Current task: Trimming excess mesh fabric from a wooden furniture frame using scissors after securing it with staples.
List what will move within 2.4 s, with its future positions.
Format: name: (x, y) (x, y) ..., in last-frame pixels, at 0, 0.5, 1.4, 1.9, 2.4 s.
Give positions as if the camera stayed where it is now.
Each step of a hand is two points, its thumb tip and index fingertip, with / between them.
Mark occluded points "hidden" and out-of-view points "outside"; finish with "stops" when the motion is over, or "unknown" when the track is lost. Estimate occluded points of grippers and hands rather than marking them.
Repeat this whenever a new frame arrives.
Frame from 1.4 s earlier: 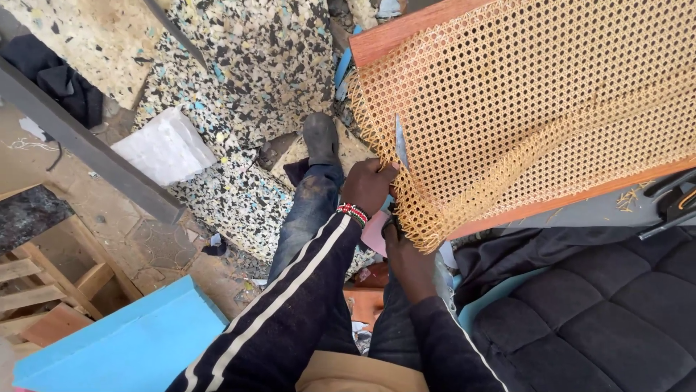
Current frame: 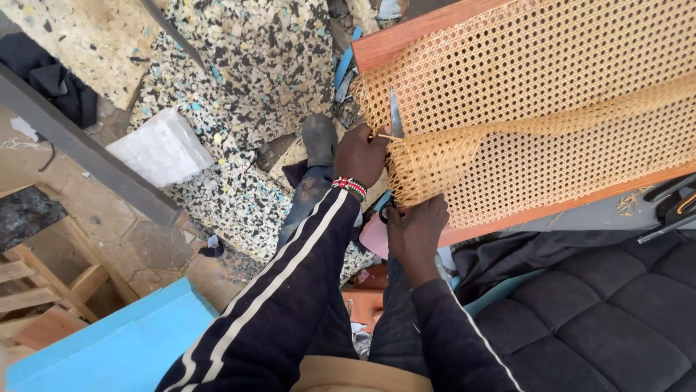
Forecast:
large metal scissors: (397, 152) (396, 151) (385, 153) (383, 151) (379, 145)
woven cane mesh sheet: (533, 113) (531, 111) (570, 107) (533, 136) (486, 142)
left hand: (379, 123)/(374, 149) (378, 133)/(381, 155) (459, 174)/(455, 128) (397, 93)/(347, 66) (368, 102)/(359, 105)
right hand: (387, 213)/(430, 187) (381, 212)/(406, 194) (366, 216)/(398, 202) (357, 201)/(396, 192) (344, 181)/(384, 191)

